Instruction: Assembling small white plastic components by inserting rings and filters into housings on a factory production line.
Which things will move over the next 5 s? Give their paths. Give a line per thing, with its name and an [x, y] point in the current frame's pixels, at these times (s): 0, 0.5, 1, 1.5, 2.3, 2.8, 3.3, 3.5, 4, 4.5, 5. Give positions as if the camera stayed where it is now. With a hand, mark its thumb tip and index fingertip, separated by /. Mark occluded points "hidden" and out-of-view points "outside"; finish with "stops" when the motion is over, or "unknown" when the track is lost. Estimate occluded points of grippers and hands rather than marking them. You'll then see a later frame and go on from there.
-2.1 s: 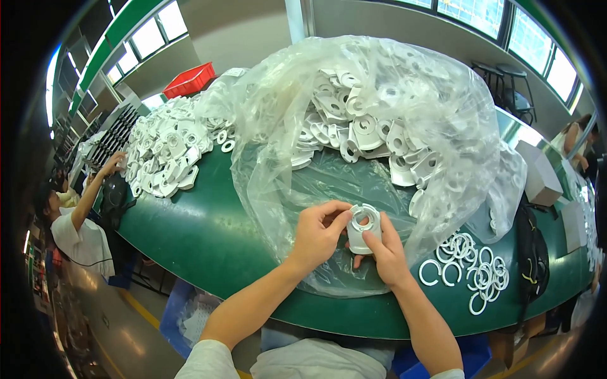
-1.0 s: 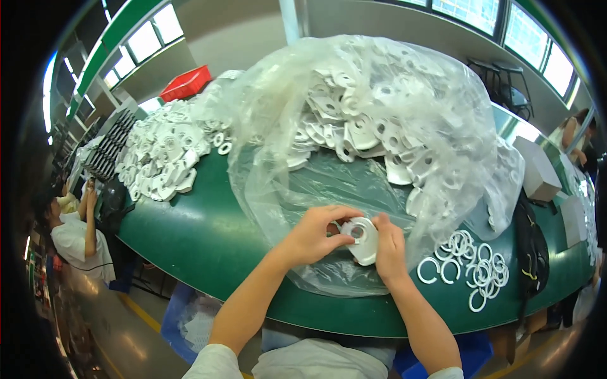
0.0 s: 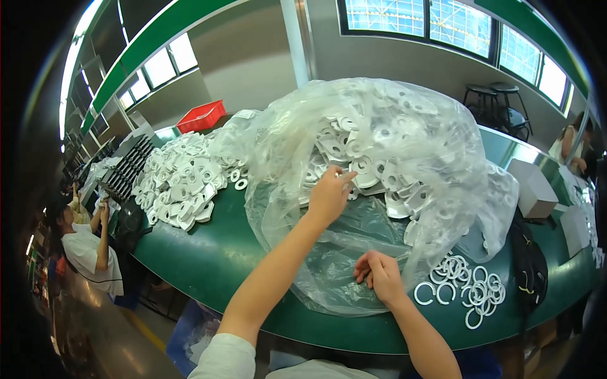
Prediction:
white plastic housing: hidden [365, 229] [352, 242] [346, 245] [354, 255] [359, 252] [360, 259] [361, 253] [361, 254] [358, 256] [359, 260]
white C-shaped ring: [424, 294] [424, 294] [424, 294] [424, 294] [424, 294] [393, 265] [356, 232] [341, 217] [353, 241] [354, 245] [355, 249]
white round washer insert: hidden hidden [470, 231] [478, 233] [361, 243] [360, 242] [360, 243] [361, 243] [358, 243] [357, 246] [356, 251]
left hand: [346, 189]/[351, 179] [342, 238]/[348, 228] [451, 265]/[457, 260] [469, 228]/[476, 222] [353, 231]/[353, 225] [422, 300]/[426, 295] [371, 239]/[378, 227] [328, 222]/[329, 213] [338, 235]/[344, 229] [339, 238]/[346, 233] [342, 243]/[349, 235]
right hand: [370, 252]/[358, 266] [371, 245]/[362, 241] [358, 248]/[356, 240] [355, 250]/[353, 242] [356, 250]/[354, 246] [365, 248]/[360, 247] [366, 250]/[361, 249] [367, 248]/[361, 248] [364, 261]/[363, 248] [360, 265]/[360, 249] [358, 261]/[357, 253]

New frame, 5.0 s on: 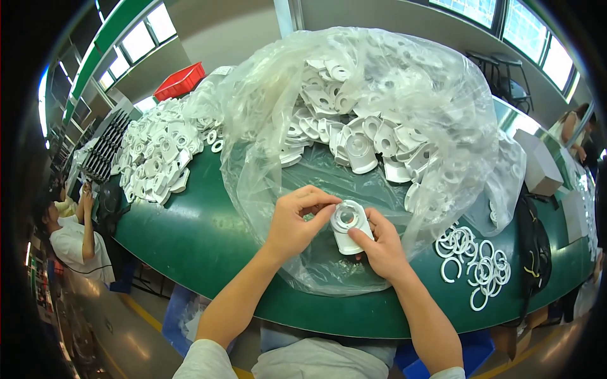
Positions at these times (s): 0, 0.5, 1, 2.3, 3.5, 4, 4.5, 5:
white C-shaped ring: [346, 216] [352, 213] [351, 213] [352, 214] [357, 210] [349, 221] [345, 223] [354, 214]
left hand: [330, 208]/[338, 199] [335, 210]/[340, 200] [337, 212]/[341, 204] [337, 211]/[342, 205] [336, 218]/[347, 195] [334, 227]/[340, 212] [333, 231]/[332, 216] [339, 215]/[342, 200]
right hand: [350, 230]/[349, 219] [356, 226]/[355, 216] [356, 224]/[350, 213] [357, 225]/[351, 216] [361, 222]/[358, 214] [355, 231]/[351, 224] [353, 233]/[351, 225] [356, 228]/[354, 217]

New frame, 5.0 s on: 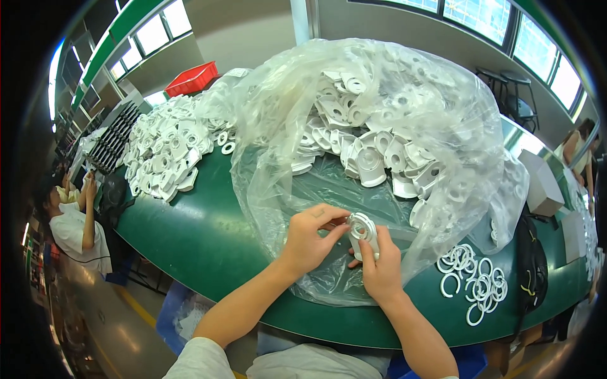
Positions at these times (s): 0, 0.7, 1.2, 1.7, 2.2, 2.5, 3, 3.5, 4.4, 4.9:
white plastic housing: [364, 236] [353, 229] [356, 229] [356, 230] [361, 231] stops
left hand: [346, 227]/[349, 212] [339, 220]/[338, 213] [340, 218]/[340, 212] [340, 219]/[342, 211] [353, 232]/[353, 214] [363, 240]/[360, 223] [359, 233]/[360, 222] [349, 237]/[355, 225] [348, 228]/[357, 215] [346, 225]/[352, 214]

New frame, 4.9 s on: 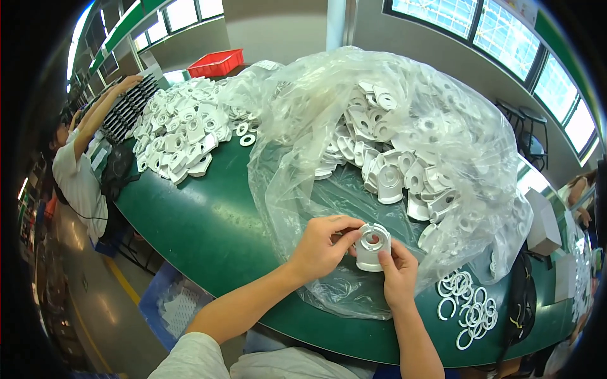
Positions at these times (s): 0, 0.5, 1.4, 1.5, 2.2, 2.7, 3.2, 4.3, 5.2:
white plastic housing: [373, 248] [368, 258] [371, 256] [372, 256] [358, 252] [370, 248] [373, 252] hidden hidden
white C-shaped ring: [374, 238] [373, 250] [372, 251] [373, 250] [355, 241] [368, 238] [373, 242] hidden hidden
white round washer insert: [373, 240] hidden hidden hidden [355, 241] [368, 238] [372, 243] hidden hidden
left hand: [361, 238]/[368, 229] [363, 251]/[372, 241] [361, 252]/[368, 242] [362, 253]/[369, 243] [360, 250]/[363, 227] [362, 251]/[373, 224] [367, 258]/[378, 225] [227, 136]/[220, 116] [374, 194]/[377, 188]
right hand: [375, 252]/[375, 238] [370, 254]/[366, 247] [376, 251]/[373, 252] [376, 253]/[374, 252] [362, 263]/[361, 240] [372, 255]/[371, 238] [374, 256]/[376, 244] [363, 259]/[358, 259] [352, 249]/[349, 243]

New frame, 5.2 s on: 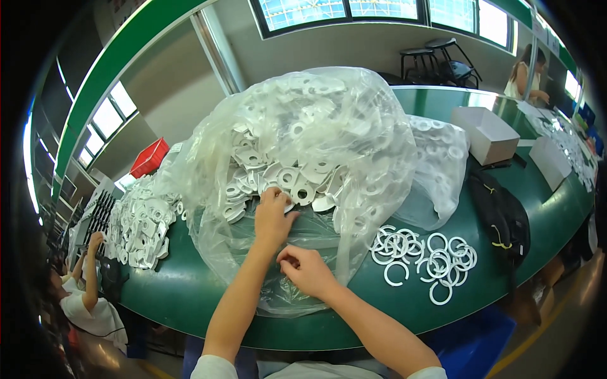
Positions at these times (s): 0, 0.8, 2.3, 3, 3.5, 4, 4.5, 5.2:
white plastic housing: [283, 201] [319, 214] [294, 244] [308, 235] [286, 246] [288, 256] [300, 253] [296, 247]
white round washer insert: hidden hidden [267, 234] [279, 242] [288, 241] stops
left hand: [286, 208]/[284, 202] [401, 223]/[412, 213] [264, 241]/[266, 223] [271, 242]/[273, 232] [281, 259]/[285, 250] [279, 266]/[286, 258] [287, 264]/[292, 261] [323, 273]/[328, 265]
right hand: [281, 261]/[279, 257] [316, 223]/[308, 226] [301, 258]/[300, 237] [336, 220]/[328, 213] [316, 234]/[311, 226] [296, 250]/[296, 240] [294, 251]/[295, 234] [296, 250]/[298, 234]

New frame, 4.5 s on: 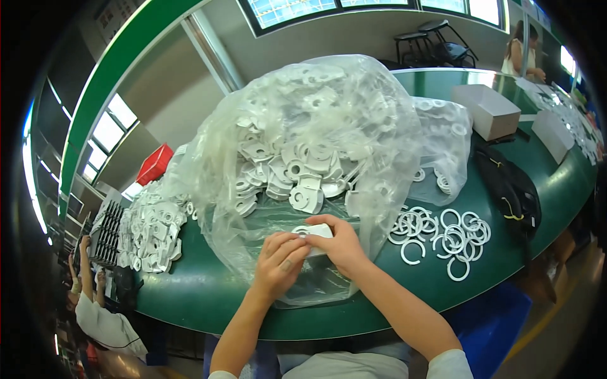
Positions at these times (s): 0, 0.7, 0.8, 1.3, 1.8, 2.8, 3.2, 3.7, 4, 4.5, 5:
white plastic housing: [313, 237] [308, 232] [306, 239] [317, 240] [329, 241] [315, 237] [315, 238] [319, 237] [311, 239] [306, 245] [306, 245]
white C-shaped ring: [413, 252] [413, 252] [413, 252] [335, 250] [260, 244] [295, 235] [297, 234] [301, 234] [300, 233] [299, 237] [297, 237]
white round washer insert: [302, 233] [298, 232] [299, 241] [309, 241] [319, 241] [306, 234] [306, 233] [310, 233] [305, 233] [304, 238] [302, 239]
left hand: [300, 253]/[305, 248] [337, 257]/[342, 248] [380, 264]/[386, 254] [349, 235]/[340, 230] [259, 242]/[260, 239] [290, 238]/[292, 238] [295, 238]/[294, 240] [296, 240]/[294, 240] [293, 238]/[296, 231] [290, 238]/[293, 232] [289, 240]/[292, 233]
right hand: [306, 238]/[306, 222] [308, 238]/[309, 222] [304, 241]/[305, 225] [314, 236]/[315, 219] [321, 241]/[318, 224] [320, 247]/[315, 221] [313, 243]/[314, 221] [315, 240]/[317, 220] [311, 247]/[310, 231] [307, 253]/[303, 238] [304, 249]/[301, 239]

